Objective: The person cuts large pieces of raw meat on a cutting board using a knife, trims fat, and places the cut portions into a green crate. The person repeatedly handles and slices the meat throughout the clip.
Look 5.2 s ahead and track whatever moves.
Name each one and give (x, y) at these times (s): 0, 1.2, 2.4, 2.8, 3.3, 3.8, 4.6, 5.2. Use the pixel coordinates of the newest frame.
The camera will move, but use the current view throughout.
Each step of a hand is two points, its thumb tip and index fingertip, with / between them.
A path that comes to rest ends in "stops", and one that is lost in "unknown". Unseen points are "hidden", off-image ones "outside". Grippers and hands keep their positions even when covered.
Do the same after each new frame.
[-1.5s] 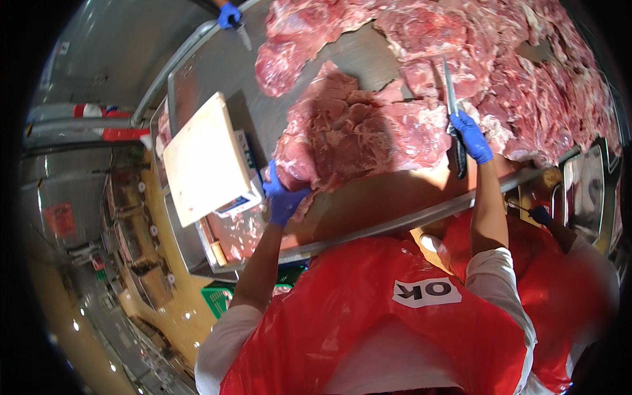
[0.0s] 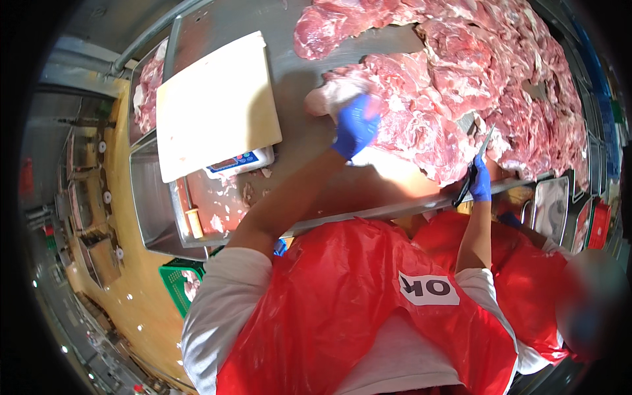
black-handled knife: (477, 162) (441, 121) (434, 158) (414, 136) (403, 129) (418, 137) (378, 135) (421, 170)
large thick piece of raw meat: (385, 111) (388, 102) (391, 121) (380, 105) (369, 107) (349, 120) (329, 140) (335, 158)
flat slab of raw meat: hidden hidden (373, 61) (394, 73) (386, 89) stops
left hand: (377, 121)/(376, 113) (330, 83)/(305, 68) (385, 173)/(392, 155) (349, 141)/(338, 129) (343, 141)/(350, 116) (327, 134)/(303, 112) (349, 142)/(337, 122) (340, 147)/(321, 128)
right hand: (478, 154)/(474, 160) (441, 117)/(433, 120) (432, 159)/(428, 164) (417, 137)/(399, 136) (405, 136)/(399, 141) (424, 151)/(421, 133) (383, 146)/(384, 136) (419, 178)/(416, 165)

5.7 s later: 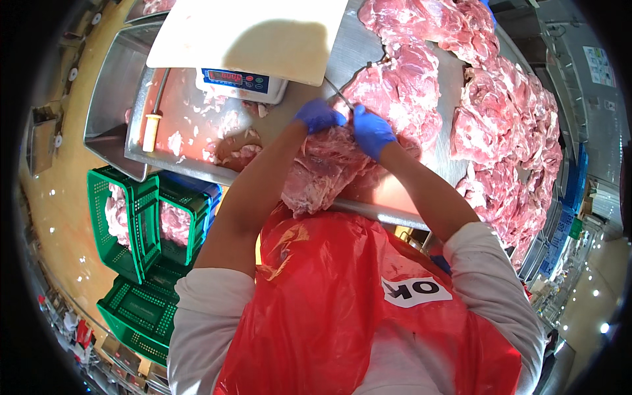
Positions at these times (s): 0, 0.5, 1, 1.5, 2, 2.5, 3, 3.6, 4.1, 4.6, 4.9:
black-handled knife: (351, 108) (373, 143) (367, 97) (385, 136) (399, 170) (338, 103) (311, 23) outside outside (233, 35) (244, 27)
large thick piece of raw meat: (328, 158) (337, 162) (359, 171) (386, 171) (456, 147) outside outside outside (231, 3) outside outside
left hand: (345, 121)/(330, 124) (347, 122)/(337, 116) (358, 137)/(355, 119) (381, 173)/(375, 157) (373, 37)/outside outside (198, 12)/outside (202, 41)/outside (217, 54)/(214, 31) (209, 50)/(211, 32) (220, 55)/(219, 40)
right hand: (362, 125)/(365, 120) (382, 159)/(381, 149) (378, 123)/(376, 114) (382, 176)/(379, 163) (394, 182)/(395, 182) (350, 91)/(321, 82) (317, 16)/(305, 24) outside outside (233, 64)/(243, 55) (245, 54)/(253, 45)

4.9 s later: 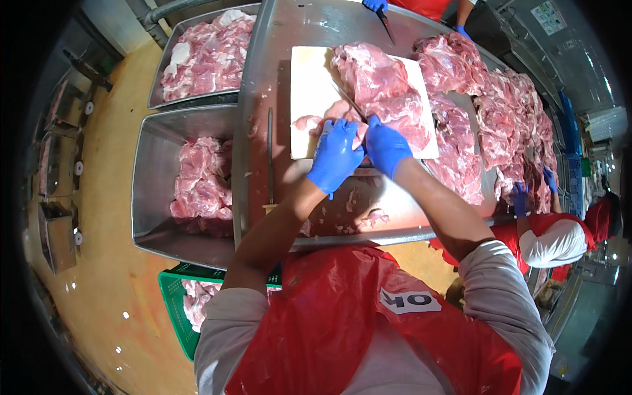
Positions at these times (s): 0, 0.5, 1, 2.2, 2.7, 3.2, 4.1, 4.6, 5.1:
black-handled knife: (363, 118) (379, 152) (398, 193) (415, 165) (378, 146) (392, 103) (422, 91) (422, 154) (446, 126)
large thick piece of raw meat: (381, 95) (369, 94) (369, 94) (369, 94) (380, 101) (375, 105) (406, 101) (417, 125) (422, 125)
thick meat trimming: (331, 120) (323, 126) (302, 90) hidden hidden hidden hidden hidden hidden
left hand: (359, 144)/(354, 131) (326, 142)/(323, 129) (288, 94)/(296, 89) (274, 42)/(267, 46) (360, 79)/(364, 63) (359, 104)/(351, 70) (395, 87)/(403, 65) (376, 119)/(396, 100) (397, 118)/(407, 89)
right hand: (375, 141)/(376, 133) (387, 173)/(390, 158) (404, 207)/(407, 196) (406, 170)/(400, 172) (373, 151)/(379, 141) (392, 101)/(384, 99) (420, 91)/(411, 93) (422, 155)/(413, 156) (442, 126)/(436, 128)

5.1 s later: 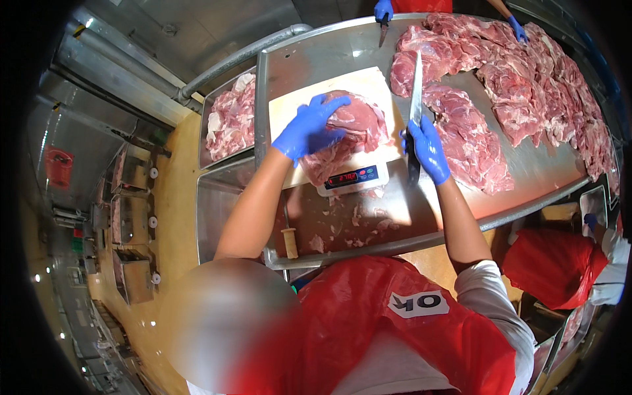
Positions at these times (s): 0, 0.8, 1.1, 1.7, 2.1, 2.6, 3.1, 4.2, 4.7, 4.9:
black-handled knife: (415, 118) (383, 127) (375, 105) (351, 116) (353, 131) (355, 155) (379, 163) (341, 167) (321, 149) (328, 129)
large thick piece of raw meat: (346, 133) (339, 121) (339, 120) (328, 132) (333, 126) (318, 134) (309, 140) (314, 109) (306, 133) (306, 133)
long fatty meat strip: hidden hidden hidden hidden hidden hidden hidden (287, 120) (277, 156) (304, 165)
left hand: (346, 133)/(347, 103) (322, 110)/(321, 88) (337, 122)/(320, 107) (311, 128)/(311, 134) (303, 120)/(302, 126) (290, 112)/(288, 117) (270, 118)/(271, 123) (290, 62)/(288, 61) (249, 141)/(251, 142) (300, 161)/(287, 138)
right hand: (409, 121)/(407, 125) (380, 134)/(373, 133) (374, 112)/(369, 110) (357, 122)/(360, 122) (362, 135)/(360, 132) (355, 155)/(353, 152) (384, 171)/(388, 167) (317, 156)/(325, 155) (326, 162)/(332, 156) (330, 141)/(336, 136)

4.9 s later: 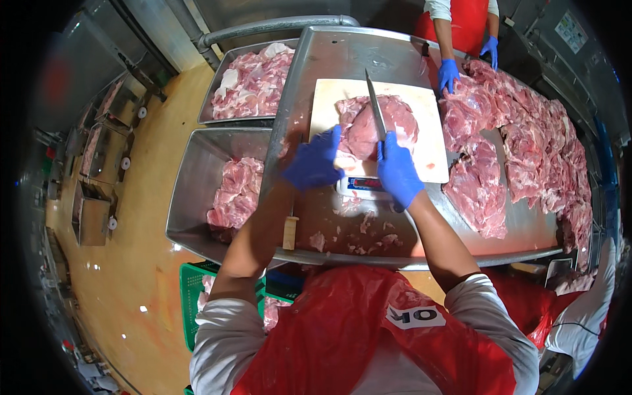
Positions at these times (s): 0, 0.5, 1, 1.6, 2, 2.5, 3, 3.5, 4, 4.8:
black-handled knife: (382, 133) (349, 145) (370, 168) (341, 139) (329, 144) (445, 195) (422, 165) (436, 104) (407, 94) (420, 90)
large thick piece of raw meat: (377, 125) (377, 125) (377, 125) (377, 125) (377, 125) (377, 125) (384, 126) (395, 104) (380, 108) (383, 104)
long fatty meat strip: (341, 160) (336, 146) (330, 140) (332, 131) (307, 105) (229, 35) hidden hidden hidden hidden
left hand: (337, 154)/(334, 126) (340, 158)/(335, 149) (326, 143)/(325, 136) (329, 126)/(330, 131) (303, 99)/(302, 103) (239, 27)/(232, 21) (372, 169)/(370, 154) (363, 102)/(356, 94) (358, 141)/(347, 116) (366, 153)/(362, 139)
right hand: (381, 146)/(386, 143) (356, 177)/(362, 168) (381, 187)/(382, 178) (332, 157)/(336, 150) (326, 170)/(325, 172) (435, 199)/(425, 199) (419, 168)/(408, 167) (432, 93)/(426, 96) (404, 92)/(400, 95) (419, 99)/(421, 98)

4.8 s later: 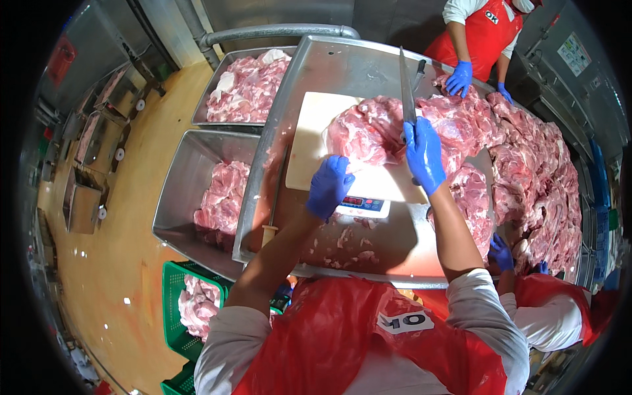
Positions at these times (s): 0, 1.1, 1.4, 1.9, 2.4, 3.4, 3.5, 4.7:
black-handled knife: (410, 118) (411, 209) (381, 165) (393, 232) (354, 160) (427, 216) (447, 233) (437, 216)
large thick piece of raw meat: (370, 130) (377, 144) (379, 136) (377, 138) (379, 136) (388, 152) (388, 152) (388, 170)
small meat trimming: hidden hidden hidden (338, 166) (342, 182) (234, 46) hidden hidden
left hand: (350, 177)/(348, 162) (325, 178)/(325, 168) (352, 180)/(351, 165) (344, 172)/(338, 165) (349, 191)/(343, 181) (213, 54)/(214, 52) (238, 68)/(241, 68) (374, 188)/(388, 166)
right hand: (407, 128)/(410, 126) (420, 230)/(420, 217) (381, 183)/(384, 178) (397, 243)/(402, 234) (363, 189)/(369, 174) (412, 228)/(419, 228) (435, 238)/(434, 241) (432, 221)/(430, 222)

